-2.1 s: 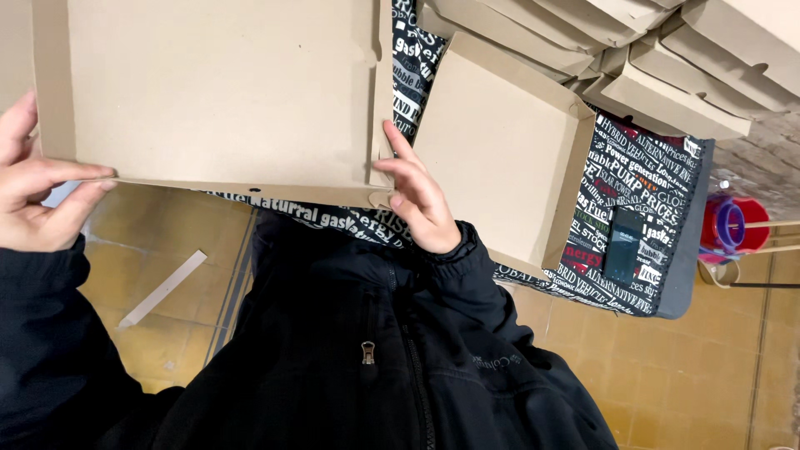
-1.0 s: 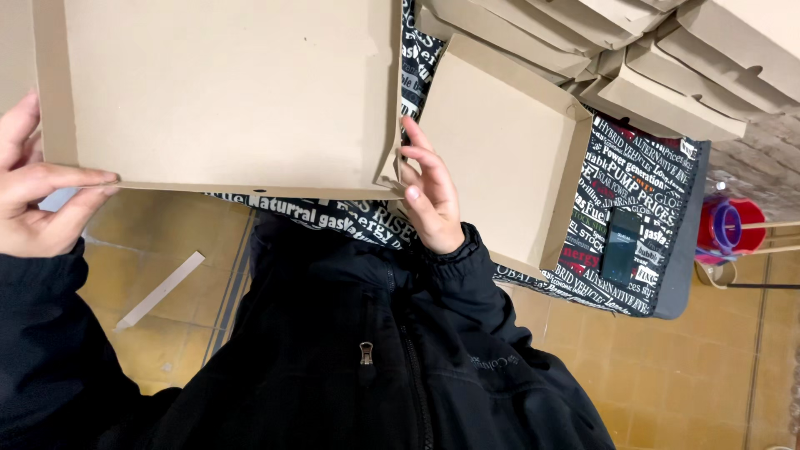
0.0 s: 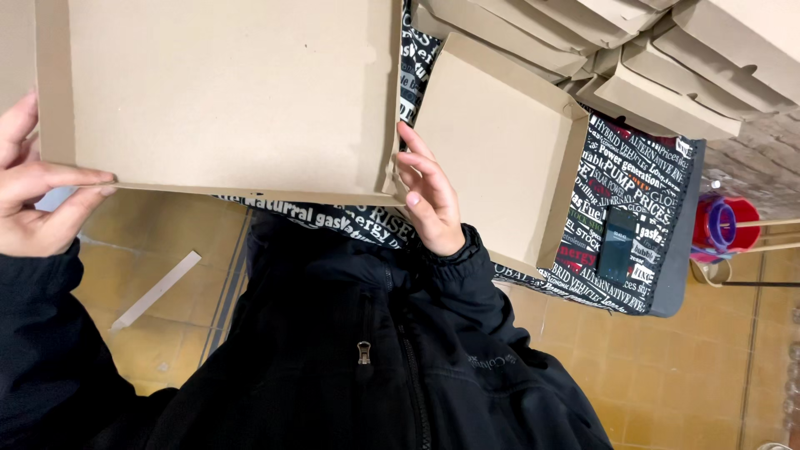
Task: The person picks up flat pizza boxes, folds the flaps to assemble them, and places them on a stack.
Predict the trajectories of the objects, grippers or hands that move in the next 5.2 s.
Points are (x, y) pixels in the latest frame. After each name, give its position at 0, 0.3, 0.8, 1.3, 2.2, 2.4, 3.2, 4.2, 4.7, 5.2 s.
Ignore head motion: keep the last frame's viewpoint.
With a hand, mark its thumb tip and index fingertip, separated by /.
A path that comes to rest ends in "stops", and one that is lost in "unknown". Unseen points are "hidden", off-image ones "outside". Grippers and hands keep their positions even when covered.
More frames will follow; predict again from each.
brown cardboard pizza box lid: (225, 70) (230, 71) (234, 72) (245, 84) (315, 148) (317, 147) (310, 156) (744, 237) (528, 145) (499, 146)
brown cardboard pizza box base: (494, 150) (494, 150) (494, 150) (494, 150) (494, 150) (494, 150) (494, 150) (502, 155) (426, 130) hidden
left hand: (108, 179)/(101, 175) (109, 181)/(102, 174) (108, 186)/(104, 181) (104, 196)/(96, 188) (110, 219)/(115, 210) (109, 217)/(115, 208) (114, 216)/(128, 212) (403, 226)/(410, 202) (396, 209)/(388, 204) (361, 209)/(368, 136)
right hand: (410, 194)/(397, 158) (414, 190)/(403, 161) (409, 181)/(398, 154) (404, 206)/(400, 184) (541, 102)/(532, 81) (553, 99)/(542, 64) (537, 99)/(522, 85) outside (438, 207)/(461, 187) (383, 201)/(384, 182)

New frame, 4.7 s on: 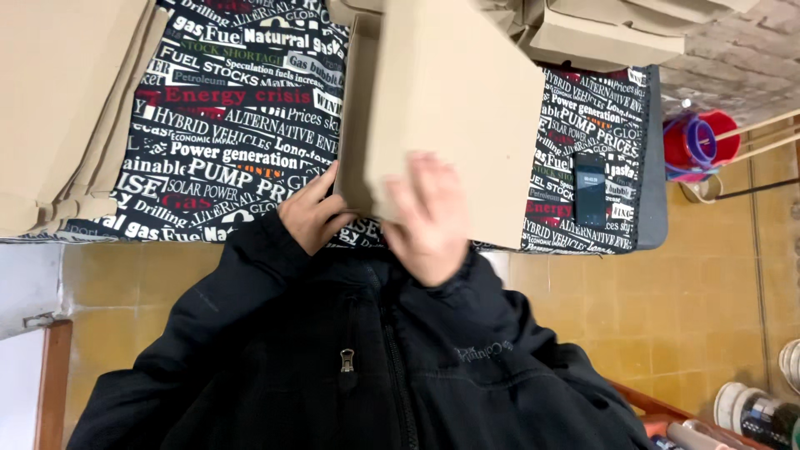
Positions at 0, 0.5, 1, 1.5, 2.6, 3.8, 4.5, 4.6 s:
brown cardboard pizza box lid: (456, 119) (438, 124) (440, 118) (449, 114) (407, 116) outside outside outside
left hand: (355, 209)/(346, 207) (322, 218)/(309, 144) (354, 23)/(340, 12) (361, 25)/(354, 31) (308, 11)/outside outside (438, 61)/(432, 35) (316, 75)/(305, 49)
right hand: (386, 201)/(398, 177) (334, 207)/(328, 188) (527, 208)/(554, 197) (507, 209)/(510, 206) (503, 209)/(508, 185) outside outside (794, 35)/(772, 36)

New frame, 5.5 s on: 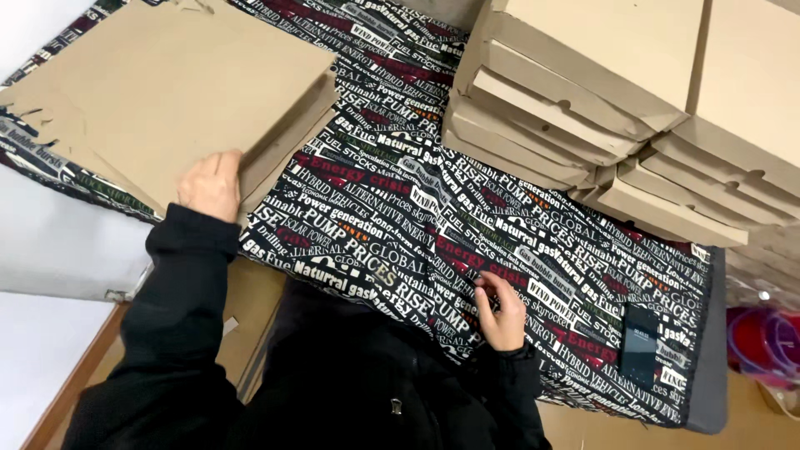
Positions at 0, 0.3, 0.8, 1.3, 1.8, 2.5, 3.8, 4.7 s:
brown cardboard pizza box base: (175, 94) (366, 191) (452, 255) (467, 246) (477, 250) (466, 270) (495, 229) (490, 237)
left hand: (233, 163)/(234, 153) (333, 274)/(336, 267) (354, 327)/(361, 301) (370, 299)/(369, 293) (391, 310)/(398, 291) (339, 288)/(344, 289) (417, 274)/(402, 267) (237, 208)/(210, 203)
right hand: (478, 288)/(480, 273) (466, 299)/(503, 267) (488, 365)/(492, 359) (486, 353)/(489, 346) (482, 357)/(486, 348) (595, 259)/(585, 241) (590, 209)/(586, 211) (428, 318)/(441, 290)

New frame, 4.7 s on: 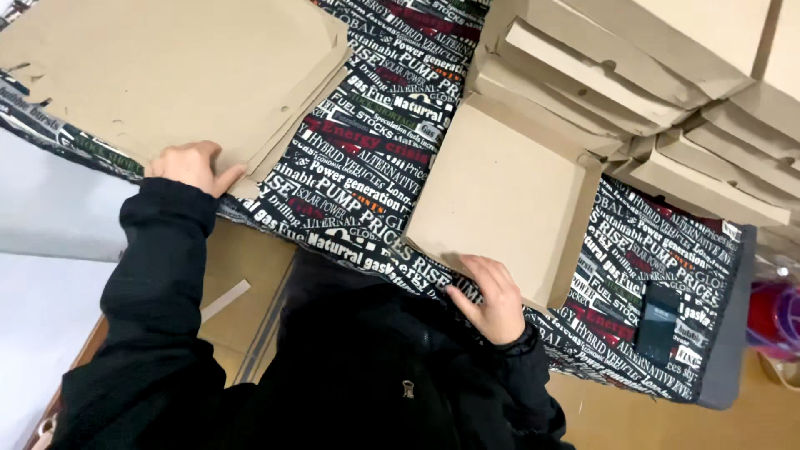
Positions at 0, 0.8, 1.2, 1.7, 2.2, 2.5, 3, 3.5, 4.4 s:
brown cardboard pizza box lid: (175, 75) (287, 121) (299, 119) (303, 120) (291, 83) (316, 86) (320, 85) (316, 90) (405, 201)
left hand: (240, 170)/(211, 165) (238, 220)/(247, 213) (234, 235)/(229, 229) (256, 226)/(239, 196) (225, 210)/(220, 203) (236, 208)/(240, 208) (248, 219)/(250, 221) (242, 223)/(248, 224) (252, 265)/(259, 262)
right hand: (445, 288)/(459, 260) (323, 202)/(327, 154) (329, 195)/(335, 189) (326, 202)/(330, 196) (367, 199)/(408, 154) (482, 166)/(494, 145) (494, 184)/(505, 151) (505, 177)/(487, 155) (585, 167)/(572, 134)

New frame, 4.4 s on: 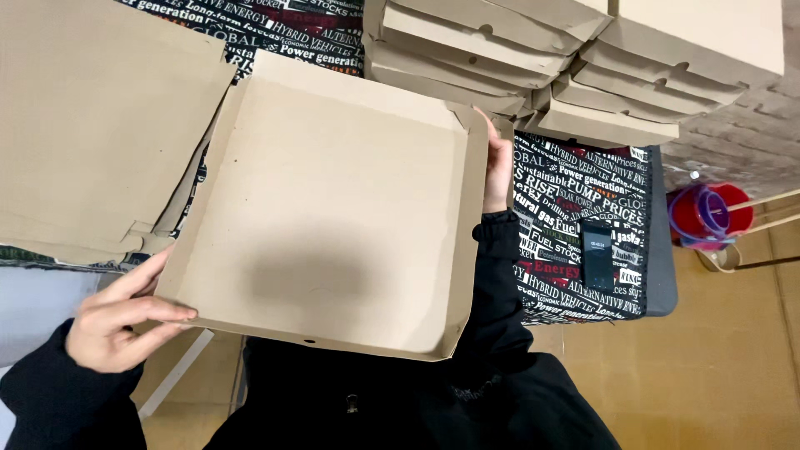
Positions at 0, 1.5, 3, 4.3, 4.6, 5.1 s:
brown cardboard pizza box lid: (335, 210) (649, 196) (620, 191) (435, 188) (436, 190) (427, 186)
left hand: (183, 322)/(188, 316) (365, 261)/(367, 219) (316, 250)/(315, 254) (346, 261)/(328, 204) (325, 242)/(340, 208) (353, 113)/(346, 102)
right hand: (492, 137)/(473, 108) (790, 298)/(787, 272) (724, 294)/(736, 280) (342, 252)/(336, 240) (343, 249)/(341, 238) (483, 247)/(505, 231)

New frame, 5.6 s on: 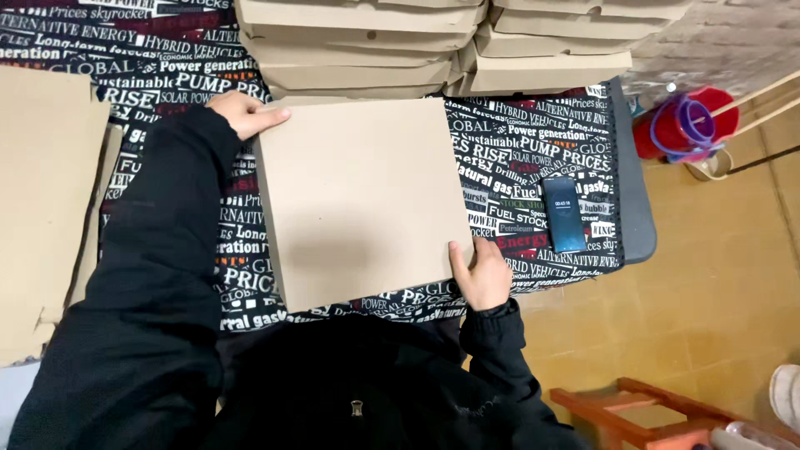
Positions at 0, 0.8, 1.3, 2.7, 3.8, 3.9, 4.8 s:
brown cardboard pizza box lid: (362, 202) (367, 209) (368, 237) hidden outside outside outside
left hand: (287, 114)/(259, 129) (296, 117)/(287, 114) (308, 146)/(297, 133) (310, 148)/(326, 137) (179, 291)/(186, 268) (179, 291)/(185, 267) (83, 284)/(37, 274)
right hand: (453, 247)/(471, 243) (455, 255)/(469, 251) (472, 279)/(475, 275) outside outside outside unknown

